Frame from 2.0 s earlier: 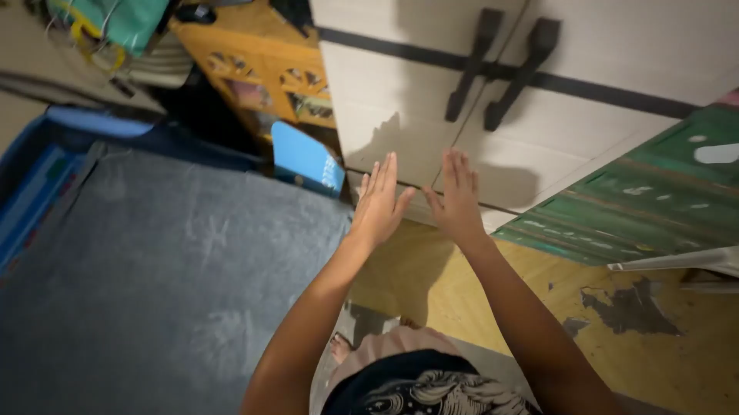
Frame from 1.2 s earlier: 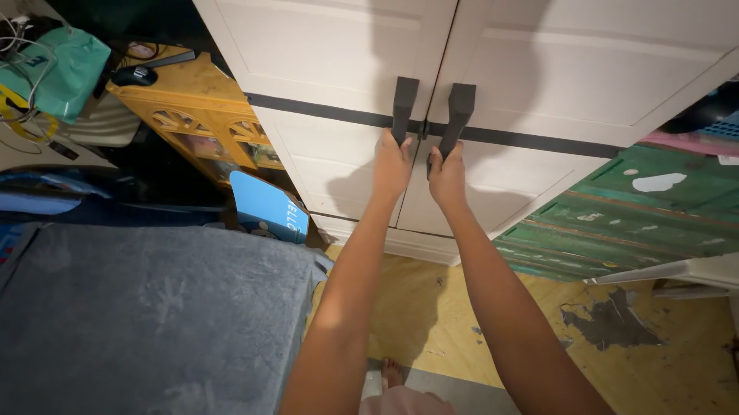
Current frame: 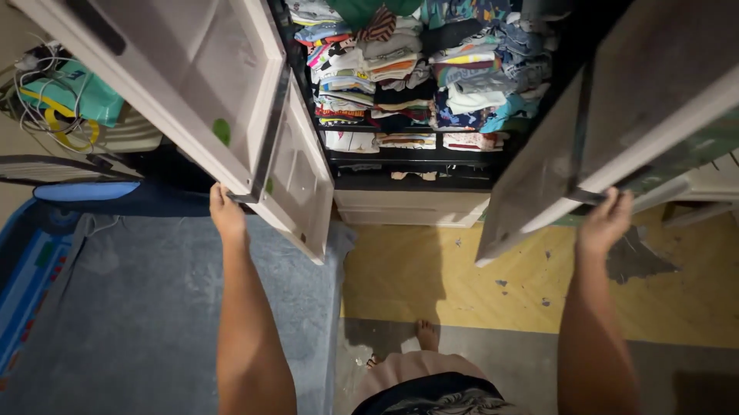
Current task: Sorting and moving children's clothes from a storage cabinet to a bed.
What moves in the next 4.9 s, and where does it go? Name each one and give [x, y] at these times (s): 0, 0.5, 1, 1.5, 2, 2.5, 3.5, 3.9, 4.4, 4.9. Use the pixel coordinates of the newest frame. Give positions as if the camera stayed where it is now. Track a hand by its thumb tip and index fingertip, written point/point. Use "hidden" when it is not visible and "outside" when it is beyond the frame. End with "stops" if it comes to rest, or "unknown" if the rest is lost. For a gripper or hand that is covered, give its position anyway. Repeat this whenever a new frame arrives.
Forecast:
white cabinet door with black stripe: [271, 129] [278, 128] [245, 127] [161, 168] stops
white cabinet door with black stripe: [581, 129] [620, 122] [485, 167] stops
folded clothes stack with white printed top: [312, 17] [312, 17] [312, 17] [312, 17] [312, 17] [258, 17] [259, 42] [261, 64] [259, 70] [257, 76]
left hand: [225, 184]/[234, 182] [273, 197]/[256, 200] [235, 203]/[225, 210] [282, 169]/[283, 166] [272, 120]/[282, 113] [253, 11]/[264, 24] [247, 48]/[243, 42] [247, 93]/[240, 86] [248, 86]/[236, 87] [240, 96]/[243, 79]
right hand: [612, 191]/[610, 193] [643, 198]/[656, 200] [587, 192]/[595, 191] [422, 146]/[417, 139] [315, 100]/[314, 83] [298, 44]/[300, 18] [310, 27]/[289, 30] [313, 23]/[285, 41] [306, 60]/[289, 70] [298, 81]/[283, 82]

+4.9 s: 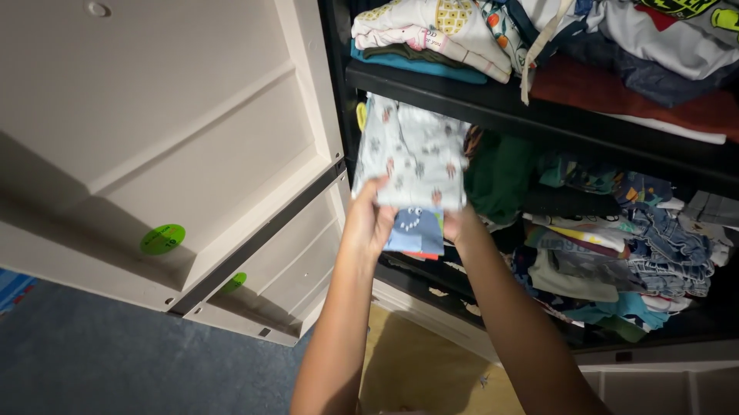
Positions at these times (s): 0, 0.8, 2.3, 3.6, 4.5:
folded clothes stack with white printed top: [411, 164] [357, 324] outside outside outside
bundle of green and striped clothes: [499, 173] [499, 173] [499, 173] [499, 173] [652, 194]
left hand: [382, 176]/[389, 159] [347, 294]/[331, 256] outside [421, 386]/[415, 352] [620, 160]/[556, 105]
right hand: [433, 177]/[415, 171] [405, 249]/[370, 255] outside [430, 361]/[438, 332] [646, 174]/[659, 151]

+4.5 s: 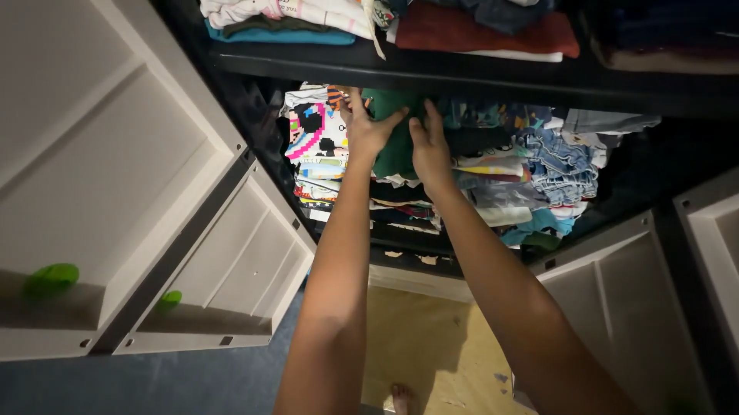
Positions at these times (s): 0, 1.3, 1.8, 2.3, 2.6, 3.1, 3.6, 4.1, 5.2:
bundle of green and striped clothes: [395, 133] [345, 233] [245, 341] outside outside outside outside stops
brown garment: hidden hidden [240, 259] [240, 259] [240, 259] [240, 259] [240, 259] [240, 259] [311, 120]
left hand: [404, 112]/[353, 81] [316, 275]/[303, 240] outside/[175, 407] outside outside outside outside outside/[221, 399] [307, 148]/[307, 118]
right hand: [414, 119]/[428, 100] [326, 181]/[311, 176] [227, 325]/[213, 317] outside outside outside outside [241, 409]/[232, 392] [376, 160]/[382, 145]

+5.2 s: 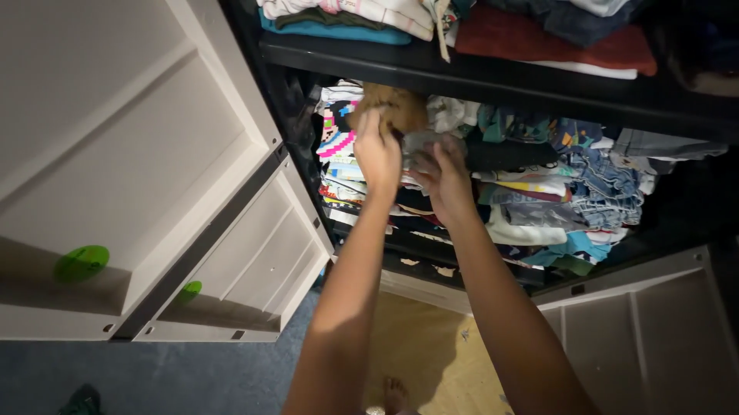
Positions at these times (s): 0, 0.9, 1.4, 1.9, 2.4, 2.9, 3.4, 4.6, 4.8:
brown garment: [390, 110] [174, 388] outside outside stops
bundle of white and navy patterned clothes: [476, 118] [476, 118] [476, 118] [476, 118] [476, 118] [476, 118] [476, 118] [445, 54] [444, 58]
left hand: [383, 134]/[386, 108] outside outside [239, 379]/[240, 370] [381, 211]/[377, 193] [385, 142]/[389, 106] [431, 82]/[420, 64] [418, 57]/[423, 69] [437, 76]/[432, 80]
right hand: [441, 146]/[442, 135] [179, 378]/[189, 363] outside [247, 345]/[241, 336] [394, 195]/[386, 189] [412, 138]/[411, 128] [442, 120]/[441, 112] [463, 64]/[458, 61] [463, 67]/[459, 53]

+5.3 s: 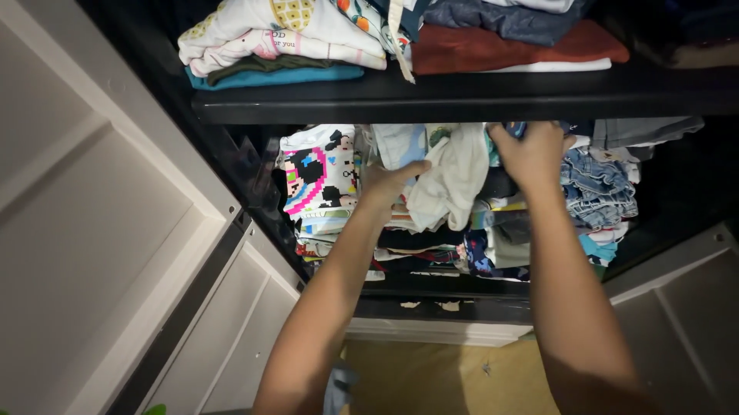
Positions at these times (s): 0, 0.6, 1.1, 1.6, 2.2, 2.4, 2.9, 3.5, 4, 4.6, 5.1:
bundle of white and navy patterned clothes: [445, 167] [330, 233] [275, 361] outside outside outside outside stops
folded stack of pale clothes: [404, 217] [404, 217] [404, 217] [404, 217] [404, 217] [404, 217] [404, 217] [404, 217] [404, 217] [471, 155] [457, 143]
left hand: [426, 168]/[418, 163] [331, 272]/[342, 253] outside/[283, 389] outside outside outside outside [360, 316]/[361, 299] [437, 198]/[449, 144] [462, 142]/[459, 96] [462, 207]/[465, 135]
right hand: [489, 128]/[510, 115] [344, 254]/[342, 213] outside/[206, 413] outside outside outside outside [385, 335]/[380, 303] [504, 191]/[504, 151] [509, 194]/[500, 205] [506, 179]/[495, 179]

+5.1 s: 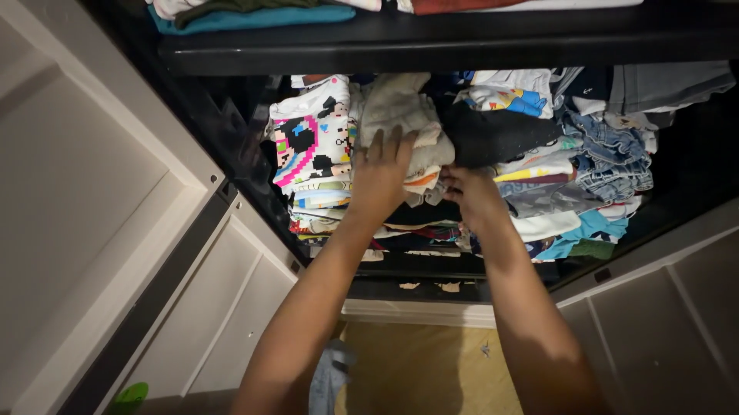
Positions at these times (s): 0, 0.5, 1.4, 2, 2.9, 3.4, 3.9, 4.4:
folded stack of pale clothes: [404, 138] [409, 147] [402, 180] [385, 295] outside outside outside hidden
left hand: [413, 195]/[410, 132] [408, 173]/[401, 121] [424, 216]/[413, 186] [445, 378]/[395, 334] outside outside outside [393, 408]/[362, 353]
right hand: [453, 168]/[445, 168] [437, 195]/[453, 174] [444, 192]/[423, 187] [433, 272]/[398, 267] outside outside outside [433, 367]/[419, 347]

